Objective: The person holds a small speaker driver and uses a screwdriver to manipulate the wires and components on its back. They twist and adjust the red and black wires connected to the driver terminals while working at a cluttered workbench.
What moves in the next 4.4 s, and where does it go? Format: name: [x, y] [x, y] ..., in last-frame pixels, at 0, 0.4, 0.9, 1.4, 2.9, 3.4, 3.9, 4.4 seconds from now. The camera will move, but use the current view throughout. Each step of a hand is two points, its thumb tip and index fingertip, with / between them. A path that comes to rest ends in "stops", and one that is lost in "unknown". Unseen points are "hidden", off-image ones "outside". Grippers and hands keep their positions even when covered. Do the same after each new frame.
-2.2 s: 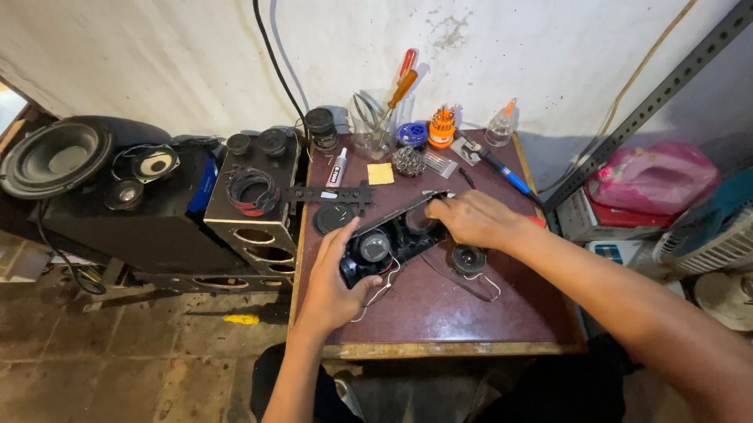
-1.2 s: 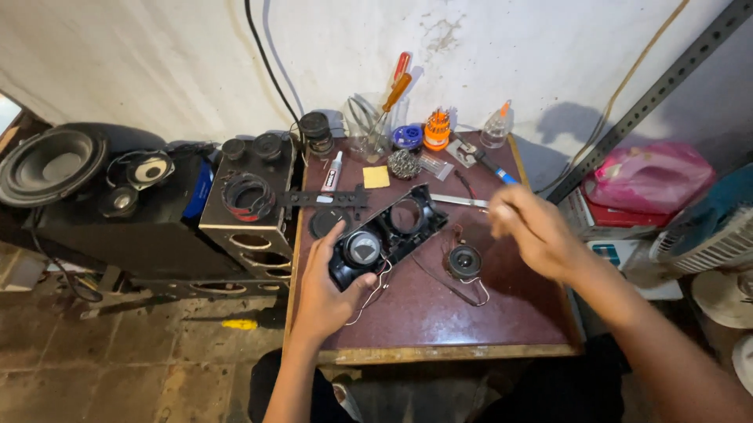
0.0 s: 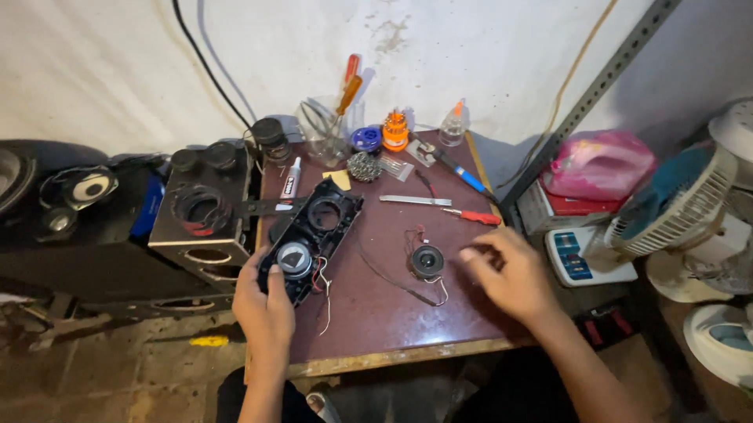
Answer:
small round speaker driver with wires: [427, 261] [424, 256] [406, 262] [392, 223] [384, 217] [393, 220] stops
left hand: [272, 268]/[263, 248] [271, 264]/[233, 242] [386, 260]/[407, 236] [374, 216]/[384, 195] [368, 216]/[380, 194] [381, 220]/[386, 200] stops
right hand: [467, 254]/[472, 246] [412, 275]/[428, 241] [388, 281]/[415, 247] [411, 226]/[412, 222] [412, 233]/[411, 219] [400, 237]/[402, 237] stops

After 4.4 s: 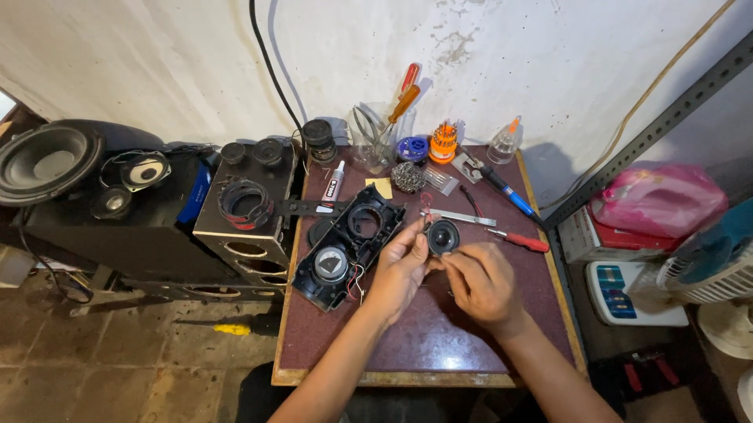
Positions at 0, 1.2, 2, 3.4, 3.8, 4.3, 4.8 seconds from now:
small round speaker driver with wires: [442, 236] [391, 236] [406, 250] [412, 245] [413, 248] [415, 249] [414, 254]
slim silver utility knife: [461, 217] [461, 217] [474, 176] [474, 225] [485, 222] [476, 223] [452, 263]
left hand: [427, 234]/[436, 214] [362, 223]/[405, 217] [381, 226]/[419, 230] [389, 229]/[429, 226] [393, 231]/[431, 228] [398, 237]/[428, 228] [396, 241]/[424, 231]
right hand: [443, 256]/[445, 257] [509, 227]/[508, 219] [487, 192]/[491, 182] [479, 252]/[472, 236] [485, 244]/[467, 240] [477, 248]/[464, 232] [453, 271]/[445, 253]

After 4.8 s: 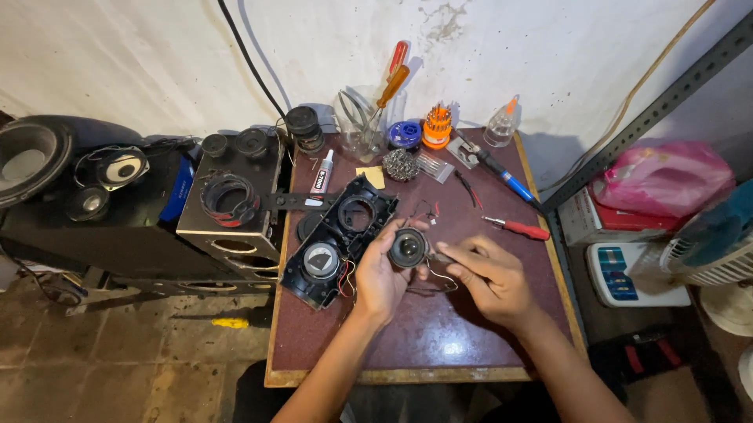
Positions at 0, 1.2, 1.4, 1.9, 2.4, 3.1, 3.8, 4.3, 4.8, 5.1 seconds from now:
small round speaker driver with wires: [408, 247] [411, 249] [413, 249] [424, 251] [428, 247] [435, 249] [436, 256] [431, 262] [434, 263] [422, 256]
slim silver utility knife: [447, 258] [442, 253] [445, 254] [459, 267] hidden hidden [474, 275] [476, 283] [490, 267] [492, 277]
left hand: [388, 234]/[418, 221] [394, 233]/[429, 230] [397, 234]/[432, 230] [407, 238]/[434, 227] [410, 242]/[432, 221] [416, 244]/[439, 223] [419, 237]/[443, 233] [413, 232]/[446, 246] [418, 234]/[448, 248] [402, 230]/[432, 239]
right hand: [448, 264]/[439, 246] [448, 260]/[432, 244] [453, 256]/[438, 239] [460, 253]/[449, 247] [458, 243]/[451, 242] [458, 240]/[455, 255] [459, 249]/[455, 258] [455, 261]/[454, 273] [475, 242]/[470, 251] [473, 249]/[464, 250]

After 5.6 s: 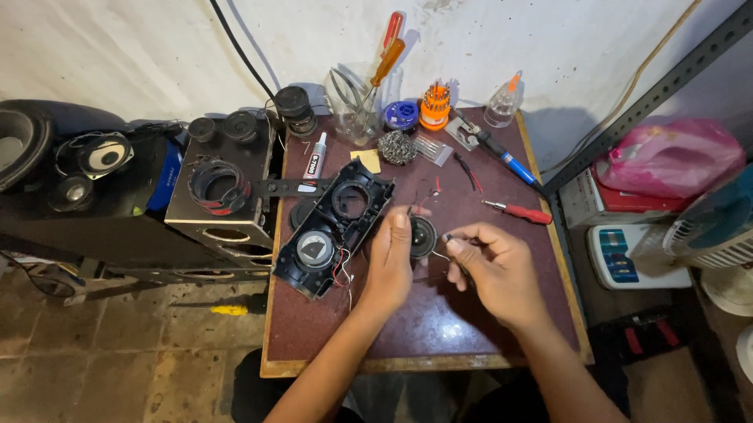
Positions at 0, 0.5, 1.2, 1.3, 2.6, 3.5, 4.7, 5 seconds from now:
small round speaker driver with wires: [421, 237] [427, 236] [428, 239] [427, 238] [441, 237] [439, 246] [430, 239] [433, 240]
slim silver utility knife: [466, 273] [467, 289] [493, 283] [490, 280] [486, 283] [483, 278] [489, 275] [485, 272]
left hand: [399, 214]/[429, 216] [420, 233]/[429, 219] [424, 234]/[428, 219] [423, 233]/[427, 217] [407, 221]/[440, 207] [424, 217]/[458, 218] [408, 206]/[440, 234] [413, 203]/[448, 229]
right hand: [452, 243]/[446, 240] [452, 236]/[449, 238] [481, 223]/[477, 226] [473, 226]/[468, 230] [461, 224]/[458, 220] [457, 224]/[454, 224] [455, 234]/[452, 234] [454, 235]/[451, 237]

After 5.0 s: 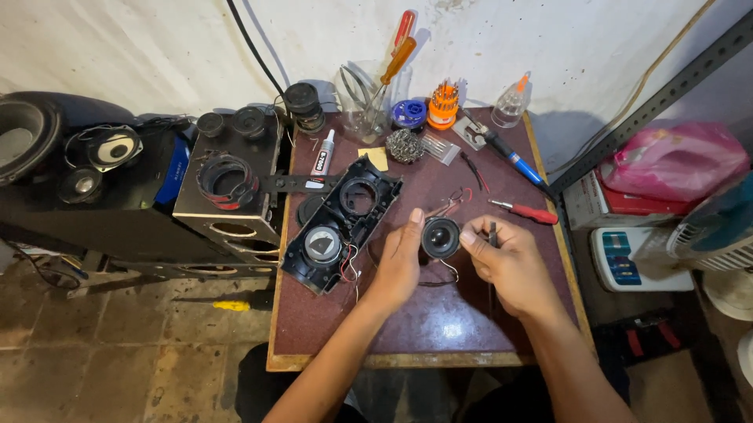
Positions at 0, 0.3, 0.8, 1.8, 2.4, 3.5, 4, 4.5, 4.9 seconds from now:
small round speaker driver with wires: [440, 237] [446, 236] [432, 227] [439, 219] [443, 220] [446, 224] [460, 228] [458, 223] [452, 185]
slim silver utility knife: [492, 270] [496, 240] [497, 289] [480, 291] [510, 239] [517, 240] [495, 289] [487, 285] [478, 244]
left hand: [422, 200]/[456, 226] [426, 213]/[455, 209] [411, 204]/[445, 210] [422, 206]/[433, 212] [430, 213]/[432, 212] [441, 228]/[427, 222] [424, 214]/[430, 206] [450, 239]/[449, 234] [442, 234]/[449, 228]
right hand: [461, 233]/[458, 235] [467, 232]/[464, 237] [479, 224]/[472, 229] [466, 228]/[461, 228] [473, 228]/[473, 221] [470, 227]/[470, 218] [471, 223]/[456, 217] [471, 213]/[463, 222] [469, 183]/[437, 173]

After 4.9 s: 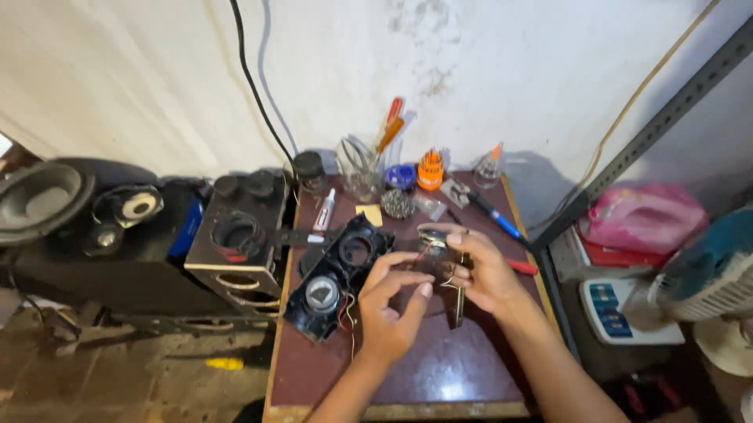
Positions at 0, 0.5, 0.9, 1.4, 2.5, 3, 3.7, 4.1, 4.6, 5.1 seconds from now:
small round speaker driver with wires: [434, 242] [433, 233] [425, 235] [407, 230] [378, 224] [379, 223] [392, 229] [397, 227] [403, 227] [410, 230]
slim silver utility knife: [460, 294] [456, 285] [459, 288] [488, 276] [447, 257] [457, 255] [422, 293] [427, 284] stops
left hand: [425, 283]/[431, 278] [421, 233]/[420, 201] [414, 235]/[406, 205] [392, 239]/[395, 211] [360, 229]/[374, 198] [361, 229]/[374, 197] [378, 239]/[384, 204] [396, 243]/[392, 201] [410, 246]/[391, 205] [415, 249]/[400, 209]
right hand: [448, 240]/[421, 231] [444, 222]/[431, 220] [447, 223]/[444, 232] [492, 212]/[476, 215] [441, 243]/[433, 235] [456, 249]/[441, 236] [424, 294]/[418, 286] [430, 240]/[429, 226] [425, 239]/[423, 232] [431, 241]/[432, 237]

